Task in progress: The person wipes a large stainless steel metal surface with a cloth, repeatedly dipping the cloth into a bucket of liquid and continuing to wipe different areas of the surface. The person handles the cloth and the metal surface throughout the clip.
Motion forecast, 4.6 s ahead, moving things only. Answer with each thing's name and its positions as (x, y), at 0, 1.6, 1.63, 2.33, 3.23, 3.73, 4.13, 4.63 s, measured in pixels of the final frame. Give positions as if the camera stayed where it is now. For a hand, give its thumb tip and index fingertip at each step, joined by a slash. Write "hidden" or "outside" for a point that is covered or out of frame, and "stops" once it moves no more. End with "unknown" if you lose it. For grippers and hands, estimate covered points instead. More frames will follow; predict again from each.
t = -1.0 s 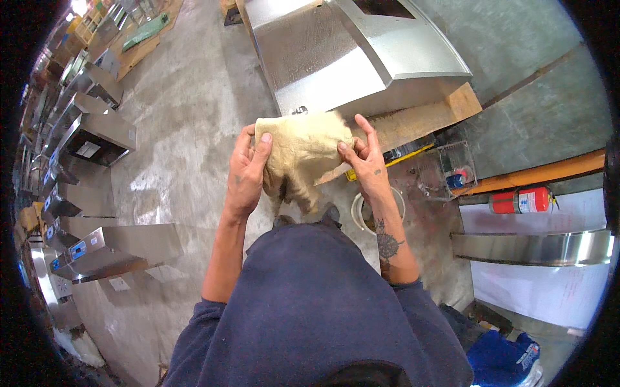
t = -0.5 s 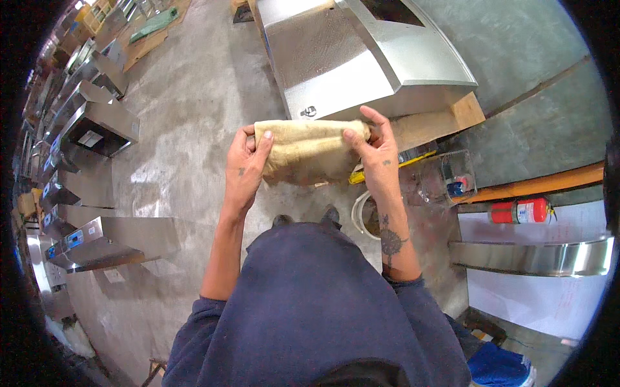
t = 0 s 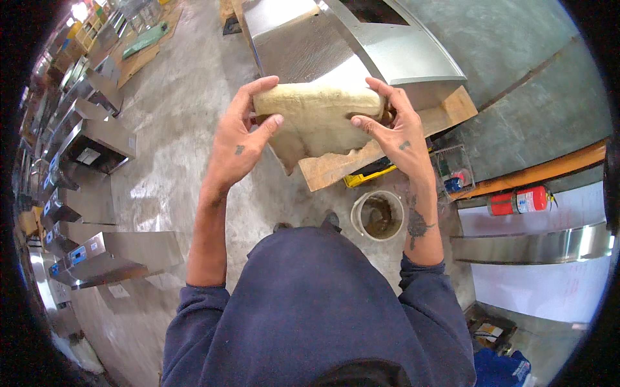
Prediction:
yellow chamois cloth: (317, 118) (319, 179) (318, 179) (394, 154) (421, 77) (405, 129) (390, 128) (370, 127)
left hand: (284, 111)/(277, 84) (297, 189)/(295, 163) (294, 187)/(294, 163) (410, 134)/(407, 125) (383, 49)/(377, 50) (390, 50)/(383, 47) (390, 51)/(382, 51) (385, 50)/(376, 51)
right hand: (358, 112)/(365, 85) (340, 196)/(344, 166) (345, 193)/(349, 168) (401, 151)/(388, 140) (416, 93)/(424, 75) (423, 126)/(416, 123) (455, 92)/(451, 92) (378, 132)/(372, 126)

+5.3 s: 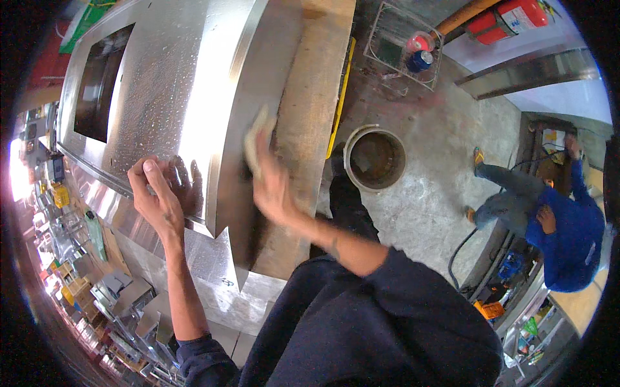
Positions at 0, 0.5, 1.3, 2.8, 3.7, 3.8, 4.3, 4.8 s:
yellow chamois cloth: (258, 141) (322, 48) (276, 223) (217, 197) (244, 199) (244, 233) (273, 253) (252, 243)
left hand: (147, 164)/(153, 160) (144, 168)/(151, 166) (145, 170)/(149, 169) (142, 140)/(144, 132) (135, 148)/(144, 143) (136, 145)/(146, 139) (139, 139)/(139, 131) (140, 123)/(141, 116)
right hand: (263, 171)/(264, 128) (318, 38)/(328, 18) (277, 201)/(272, 180) (224, 205)/(212, 180) (245, 220)/(247, 194) (243, 254)/(243, 229) (283, 250)/(285, 234) (247, 268)/(254, 247)

